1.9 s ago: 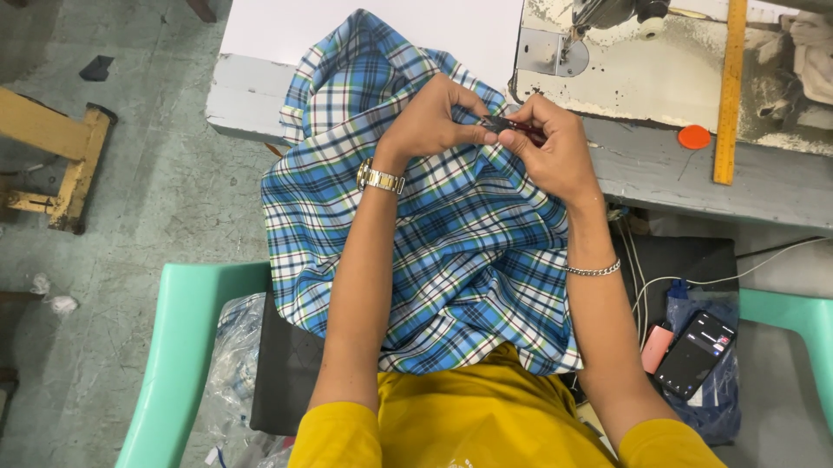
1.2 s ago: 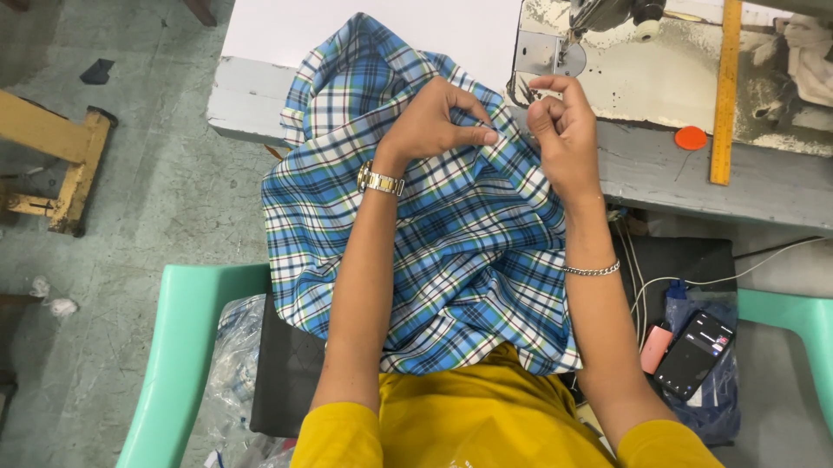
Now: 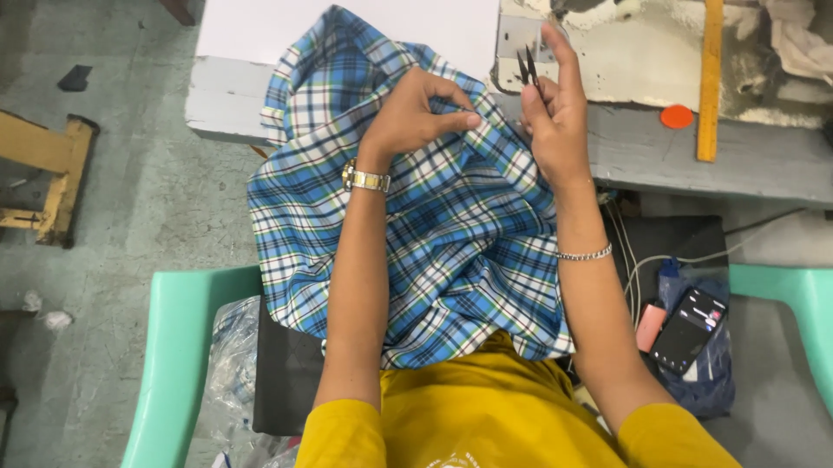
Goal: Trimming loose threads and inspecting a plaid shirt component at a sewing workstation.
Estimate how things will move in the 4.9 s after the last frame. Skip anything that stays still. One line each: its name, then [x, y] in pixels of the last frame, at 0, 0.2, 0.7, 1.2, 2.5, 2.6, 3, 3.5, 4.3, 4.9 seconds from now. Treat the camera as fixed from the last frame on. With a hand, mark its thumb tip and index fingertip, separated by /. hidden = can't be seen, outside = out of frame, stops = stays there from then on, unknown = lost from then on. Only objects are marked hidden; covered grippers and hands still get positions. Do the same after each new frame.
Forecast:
blue plaid shirt: [406, 211] [413, 214] [421, 215] [418, 217] [422, 208] [423, 207] [417, 205] [413, 207] stops
red-handled thread snips: [531, 78] [550, 78] [567, 98] [577, 111] [572, 133] [574, 132] [549, 131] [541, 144] [536, 148] [535, 146]
left hand: [488, 117]/[478, 124] [485, 115]/[474, 124] [469, 98]/[460, 108] [458, 88]/[452, 100] [526, 136]/[526, 77] [523, 142]/[517, 111] [508, 135]/[504, 131] [510, 140]/[506, 133] [513, 146]/[512, 137] [515, 149]/[513, 141]
right hand: [526, 83]/[542, 32] [550, 87]/[547, 51] [571, 103]/[542, 105] [549, 122]/[553, 136] [543, 137]/[543, 132] [542, 139]/[542, 133] [555, 136]/[547, 138] [534, 146]/[543, 162] [527, 152]/[530, 154] [528, 148]/[536, 156]

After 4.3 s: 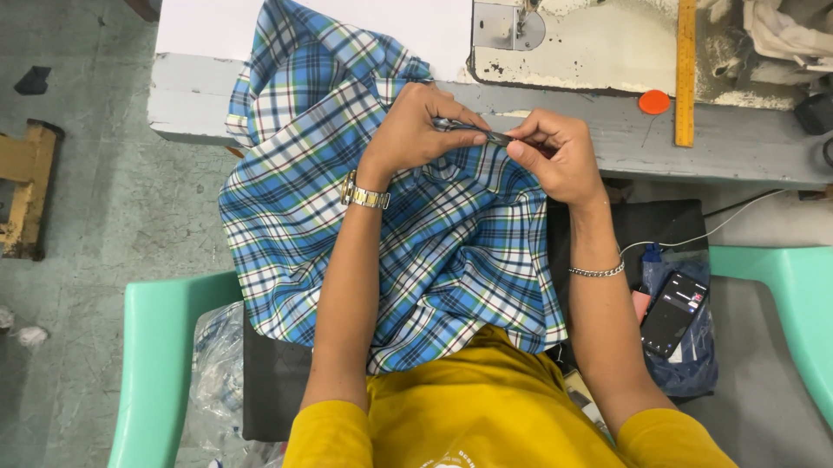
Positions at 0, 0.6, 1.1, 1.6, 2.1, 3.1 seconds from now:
left hand: [492, 139]/[490, 130] [494, 143]/[492, 134] [499, 150]/[489, 149] [499, 150]/[485, 147] [501, 151]/[484, 150] [509, 157]/[486, 154]
right hand: [507, 144]/[510, 147] [508, 140]/[516, 148] [500, 144]/[513, 148] [499, 143]/[513, 148] [498, 143]/[512, 146] [500, 135]/[509, 130]

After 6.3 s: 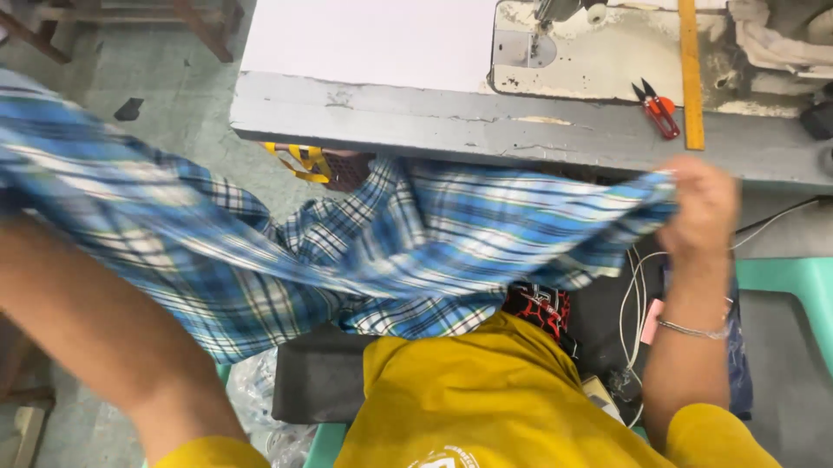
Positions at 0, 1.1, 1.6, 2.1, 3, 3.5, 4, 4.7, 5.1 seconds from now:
blue plaid shirt: [351, 241] [486, 270] [480, 245] [471, 231] [461, 231] [454, 231] [453, 230] [455, 236] [479, 237]
red-handled thread snips: [656, 109] [656, 109] [656, 109] [656, 99] [532, 99] [526, 103] [524, 102] [565, 109] [638, 113]
left hand: [295, 0]/outside [453, 202]/[419, 204] [454, 92]/[453, 105] [492, 103]/[477, 115] [498, 105]/[498, 104] [498, 105]/[499, 105] [497, 108]/[497, 104] [487, 112]/[489, 103] [524, 147]/[525, 112]
right hand: [664, 174]/[659, 178] [733, 241]/[728, 253] [644, 182]/[653, 194] [649, 108]/[658, 101] [522, 102]/[526, 114] [515, 100]/[521, 116] [510, 99]/[522, 121] [536, 113]/[544, 125] [603, 106]/[632, 133]

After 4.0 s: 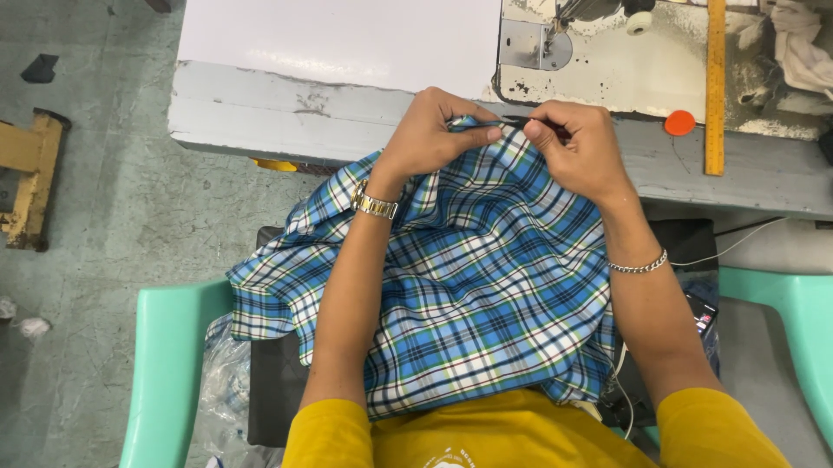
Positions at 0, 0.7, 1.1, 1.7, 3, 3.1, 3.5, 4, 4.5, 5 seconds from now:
blue plaid shirt: [449, 273] [450, 275] [478, 281] [473, 273] [461, 277] [462, 276] [462, 276] [476, 272] [486, 272] [501, 305]
red-handled thread snips: [535, 125] [578, 129] [664, 144] [611, 129] [561, 134] [561, 133] [559, 132] [651, 116] [689, 114] [689, 114]
left hand: [505, 133]/[503, 125] [492, 136]/[495, 126] [535, 182]/[536, 138] [531, 115]/[538, 125] [530, 126]/[539, 119] [530, 125]/[540, 118] [531, 127]/[540, 121] [534, 127]/[543, 124] [529, 130]/[526, 129] [457, 218]/[453, 225]
right hand: [522, 125]/[530, 144] [545, 133]/[554, 148] [628, 137]/[657, 169] [588, 133]/[600, 120] [552, 130]/[568, 131] [549, 130]/[564, 130] [551, 122]/[564, 127] [641, 107]/[657, 109] [640, 146]/[648, 114] [567, 203]/[555, 222]

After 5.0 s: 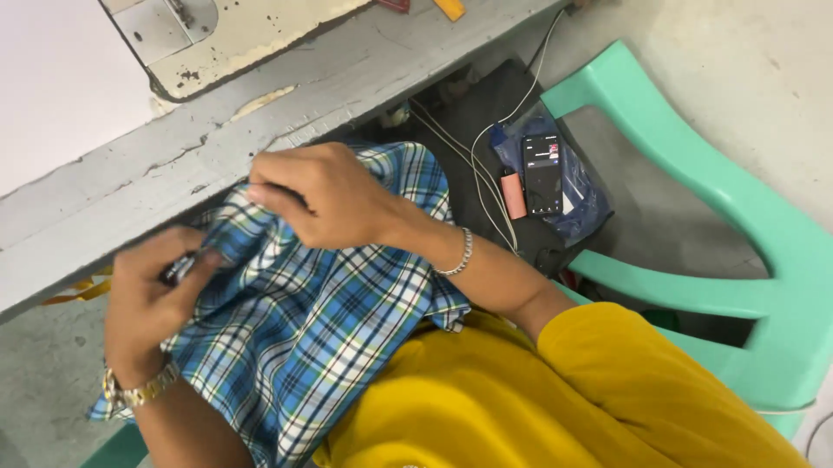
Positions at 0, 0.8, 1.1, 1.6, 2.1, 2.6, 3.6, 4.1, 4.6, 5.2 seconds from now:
blue plaid shirt: [306, 306] [349, 269] [297, 316] [266, 319] [293, 271] [303, 264] [291, 282] stops
red-handled thread snips: [393, 4] [393, 4] [393, 4] [393, 4] [393, 4] outside [292, 138] [349, 39] [293, 132] [281, 109]
left hand: [218, 252]/[219, 262] [170, 297]/[152, 337] [156, 299]/[172, 325] [76, 236]/[101, 254] [246, 156]/[215, 131] [253, 155]/[244, 131] [218, 179]/[206, 129] [197, 167]/[182, 126] [171, 151]/[183, 133] [146, 161]/[150, 142]
right hand: [251, 189]/[270, 207] [518, 45]/[526, 68] [347, 193]/[332, 138] [178, 171]/[200, 189] [206, 81]/[227, 107] outside [272, 154]/[292, 160] [319, 46]/[334, 61] [265, 152]/[304, 164] [264, 130]/[283, 138]

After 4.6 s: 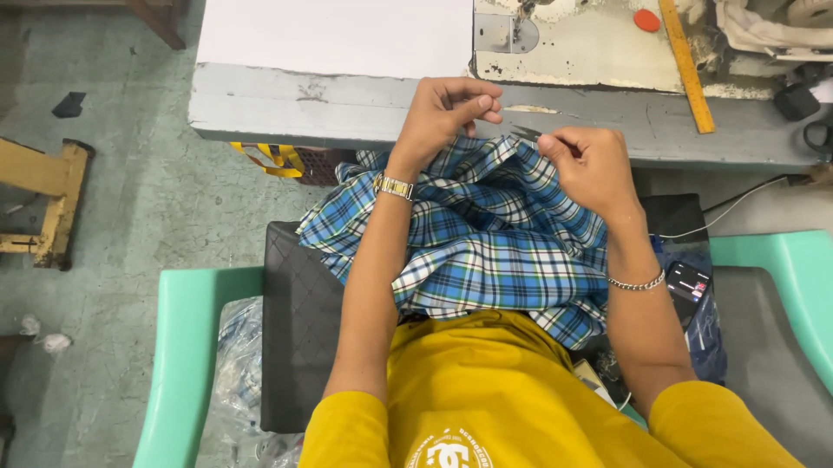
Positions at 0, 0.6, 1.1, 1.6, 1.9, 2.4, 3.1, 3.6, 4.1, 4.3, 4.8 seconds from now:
blue plaid shirt: [469, 237] [469, 237] [469, 237] [467, 247] [473, 258] [385, 215] [449, 266] [432, 273] [285, 220] [367, 244] [417, 249]
red-handled thread snips: [544, 139] [540, 122] [653, 85] [655, 76] stops
left hand: [494, 99]/[502, 95] [481, 95]/[490, 87] [187, 151]/[183, 146] [426, 166]/[424, 144] [505, 190]/[493, 192] outside [499, 228]/[491, 234] [242, 288]/[241, 269] outside [367, 115]/[351, 57] [496, 241]/[469, 241]
right hand: [538, 135]/[544, 161] [537, 125]/[538, 138] [649, 79]/[666, 49] [517, 168]/[527, 156] [516, 209]/[526, 185] [589, 242]/[591, 244] [525, 237]/[529, 219] [627, 185]/[615, 181] [559, 244]/[567, 228] [547, 243]/[557, 233] [581, 220]/[580, 204]

